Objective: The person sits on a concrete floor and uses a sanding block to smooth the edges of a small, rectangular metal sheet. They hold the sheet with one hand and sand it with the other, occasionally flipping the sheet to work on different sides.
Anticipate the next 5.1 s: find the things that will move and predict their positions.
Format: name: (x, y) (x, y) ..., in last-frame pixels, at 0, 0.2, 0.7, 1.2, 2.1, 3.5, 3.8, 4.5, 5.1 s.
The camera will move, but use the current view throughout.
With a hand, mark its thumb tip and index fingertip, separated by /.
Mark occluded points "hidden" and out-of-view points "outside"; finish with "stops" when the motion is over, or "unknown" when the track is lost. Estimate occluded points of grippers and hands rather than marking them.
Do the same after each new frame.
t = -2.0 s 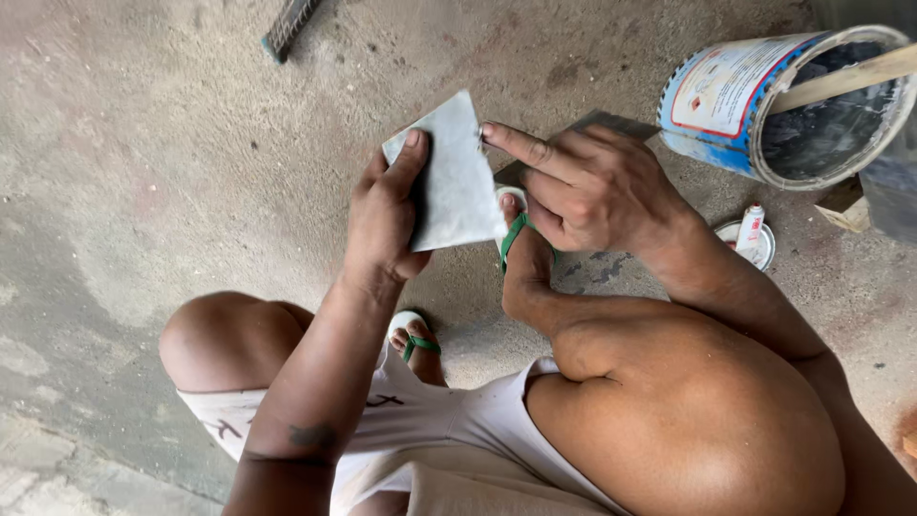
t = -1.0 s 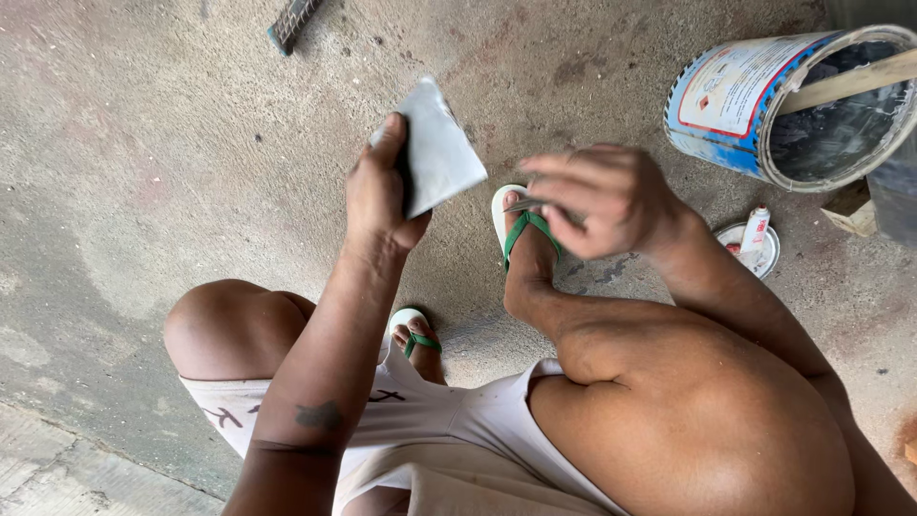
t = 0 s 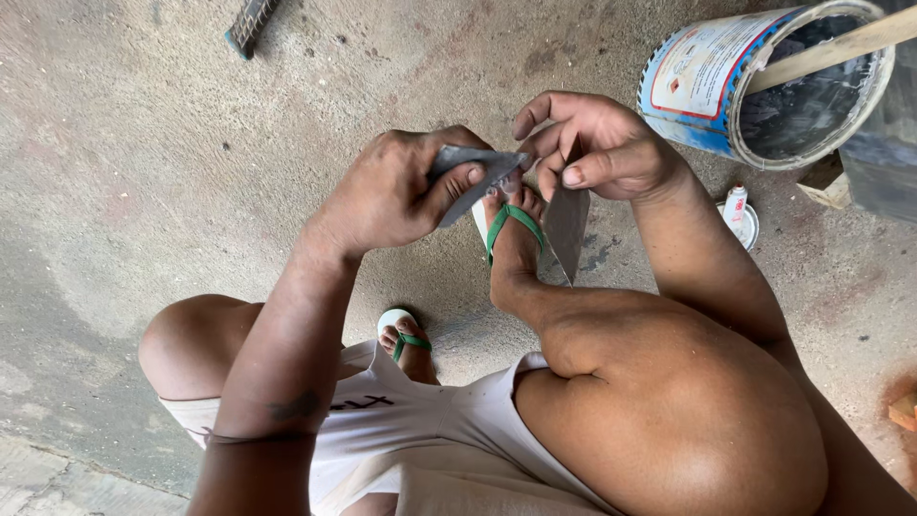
small rectangular metal sheet: (476, 178) (474, 175) (451, 151) (394, 119) (400, 162) (516, 54) (504, 79) (441, 161) (383, 236)
larger rectangular metal sheet: (567, 218) (564, 218) (585, 209) (553, 146) (522, 113) (544, 93) (560, 136) (513, 197) (470, 252)
left hand: (480, 177)/(485, 160) (479, 190)/(480, 171) (455, 149)/(462, 135) (361, 98)/(368, 88) (371, 143)/(379, 162) (431, 220)/(428, 223) (427, 141)/(437, 116) (430, 287)/(425, 243) (381, 294)/(396, 326)
right hand: (581, 174)/(526, 132) (579, 164)/(528, 128) (603, 182)/(564, 145) (566, 144)/(558, 133) (550, 91)/(545, 78) (601, 59)/(588, 60) (579, 84)/(551, 82) unknown

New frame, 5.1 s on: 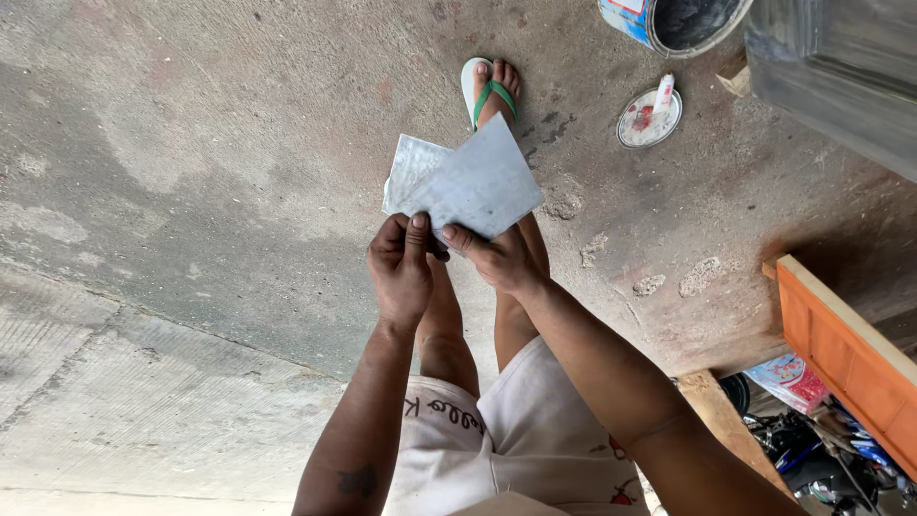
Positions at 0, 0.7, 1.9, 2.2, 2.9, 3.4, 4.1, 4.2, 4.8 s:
small rectangular metal sheet: (415, 172) (480, 130) (493, 219) (478, 219) (487, 219) (491, 270) (519, 270) (528, 279) (565, 301)
larger rectangular metal sheet: (481, 183) (527, 185) (498, 248) (514, 297) (525, 227) (525, 147) (617, 258) (599, 246) (653, 265)
left hand: (416, 218)/(427, 241) (435, 236)/(463, 240) (477, 207)/(472, 149) (456, 197)/(489, 150) (469, 200)/(485, 138) (476, 248)/(473, 201) (514, 246)/(505, 243) (526, 254)/(516, 250) (559, 278)/(552, 287)
right hand: (452, 228)/(447, 221) (542, 199)/(513, 186) (501, 291)/(489, 283) (514, 309)/(509, 269) (499, 248)/(493, 203) (512, 204)/(529, 142) (680, 228)/(636, 139) (652, 204)/(613, 130) (650, 239)/(614, 197)

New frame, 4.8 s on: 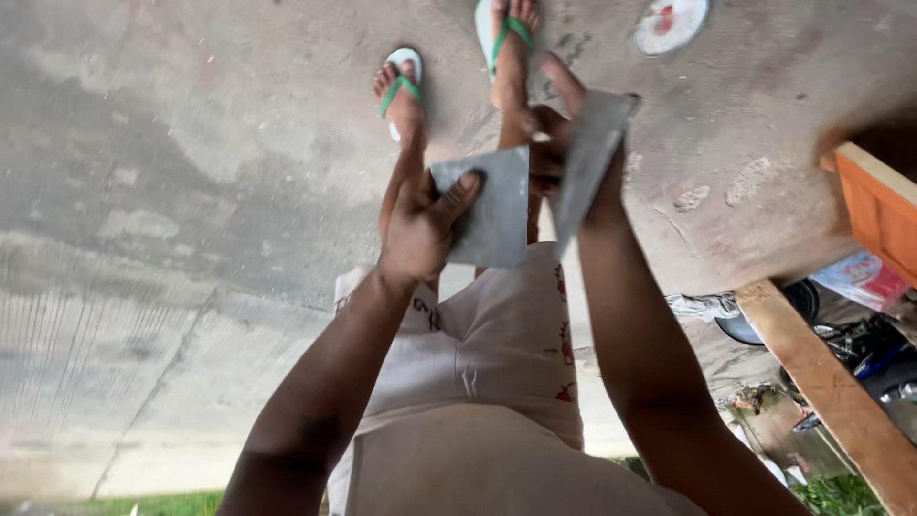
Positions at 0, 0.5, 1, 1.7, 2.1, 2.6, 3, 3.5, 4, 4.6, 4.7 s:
small rectangular metal sheet: (484, 206) (494, 182) (564, 219) (658, 261) (643, 256) (626, 264) (604, 236) (619, 254) (629, 253) (681, 261) (625, 265)
larger rectangular metal sheet: (589, 165) (594, 190) (672, 282) (701, 334) (660, 335) (639, 326) (600, 332) (621, 322) (637, 334) (671, 340) (644, 346)
left hand: (471, 185)/(474, 196) (477, 161)/(493, 169) (549, 209)/(571, 188) (692, 239)/(682, 224) (668, 221)/(665, 218) (658, 212)/(638, 217) (628, 178)/(594, 191) (659, 211)/(629, 217) (676, 221)/(654, 217) (575, 248)/(574, 225) (596, 248)/(606, 208)
right hand: (575, 138)/(544, 103) (593, 216)/(595, 204) (666, 250)/(654, 256) (707, 280)/(692, 238) (652, 276)/(704, 220) (661, 251)/(633, 247) (606, 265)/(592, 283) (629, 249)/(610, 270) (629, 256)/(616, 279) (678, 279)/(667, 294) (643, 278)/(633, 290)

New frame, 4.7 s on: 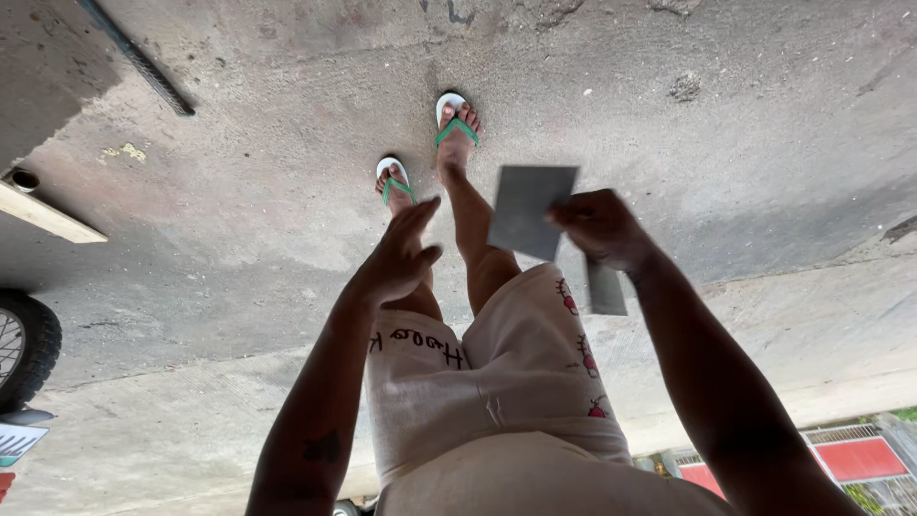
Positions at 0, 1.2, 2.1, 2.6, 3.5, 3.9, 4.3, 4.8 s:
small rectangular metal sheet: (530, 211) (449, 191) (597, 133) (660, 130) (637, 80) outside outside outside
larger rectangular metal sheet: (605, 285) (533, 305) (564, 222) (636, 179) (603, 138) (654, 34) outside outside
left hand: (449, 234)/(441, 186) (404, 157)/(419, 180) (515, 242)/(508, 202) (513, 258)/(514, 246) (555, 175)/(556, 161) (566, 52)/outside outside outside
right hand: (559, 211)/(563, 228) (470, 241)/(472, 255) (629, 118)/(602, 126) (692, 122)/(665, 120) (678, 95)/(650, 81) (783, 20)/outside outside outside

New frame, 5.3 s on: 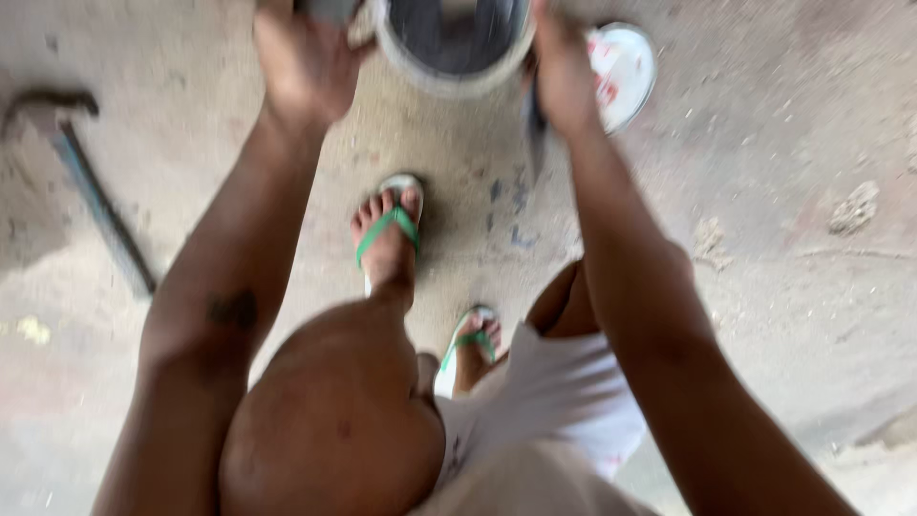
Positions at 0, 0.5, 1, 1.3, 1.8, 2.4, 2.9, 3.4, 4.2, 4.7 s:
small rectangular metal sheet: (536, 126) (573, 225) (615, 212) (652, 204) (634, 228) (423, 216) (452, 179) (456, 152) (428, 190) (502, 204)
larger rectangular metal sheet: (330, 11) (387, 44) (331, 34) (309, 48) (331, 55) (348, 52) (423, 94) (435, 107) (402, 76) (249, 88)
open blue can of dark filler: (451, 32) (465, 116) stops
flat wooden stirring stick: (458, 10) (515, 102) stops
left hand: outside (353, 29)/(354, 2) outside (294, 27)/(296, 15) (337, 63)/(349, 49) (352, 94)/outside (393, 145)/(416, 66) (394, 168)/(428, 80) (374, 131)/(389, 32) (234, 109)/(219, 65)
right hand: (545, 13)/(525, 64) (545, 125)/(535, 148) (698, 140)/(578, 117) (785, 186)/(632, 106) (751, 245)/(593, 110) (444, 258)/(423, 86) (453, 220)/(459, 57) (444, 193)/(446, 56) (431, 208)/(411, 76) (454, 218)/(426, 113)

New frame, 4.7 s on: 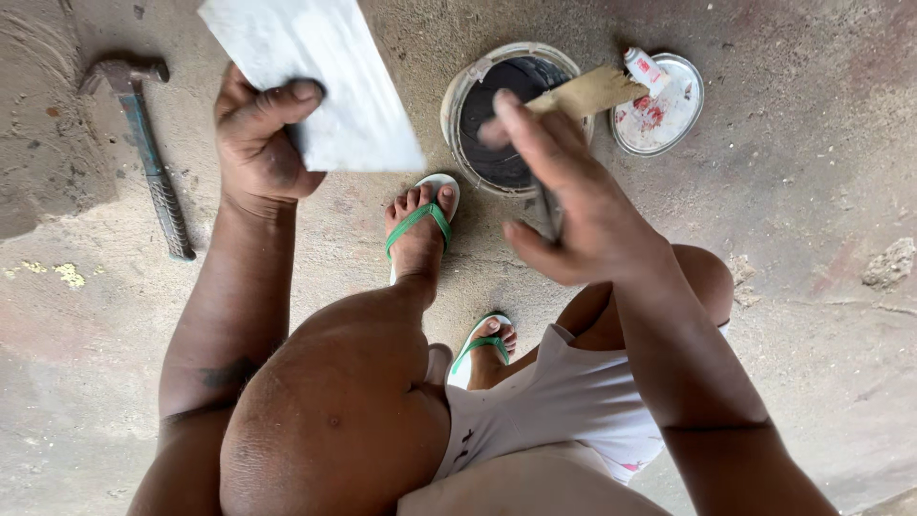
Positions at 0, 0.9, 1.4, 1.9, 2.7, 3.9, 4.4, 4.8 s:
small rectangular metal sheet: (546, 208) (530, 127) (487, 50) (474, 41) (423, 159) (411, 111) (388, 95) (241, 49)
larger rectangular metal sheet: (324, 79) (373, 105) (490, 141) (464, 131) (374, 50) (470, 16) (440, 19) (435, 77)
left hand: (307, 96)/(303, 54) (341, 106)/(341, 97) (449, 181)/(470, 112) (431, 136)/(444, 59) (364, 116)/(375, 107) (405, 116)/outside (395, 132)/outside (63, 9)/outside
right hand: (492, 222)/(493, 109) (570, 154)/outside (581, 82)/outside (462, 51)/outside (463, 62)/outside (438, 38)/outside (413, 38)/outside (449, 64)/(450, 21)

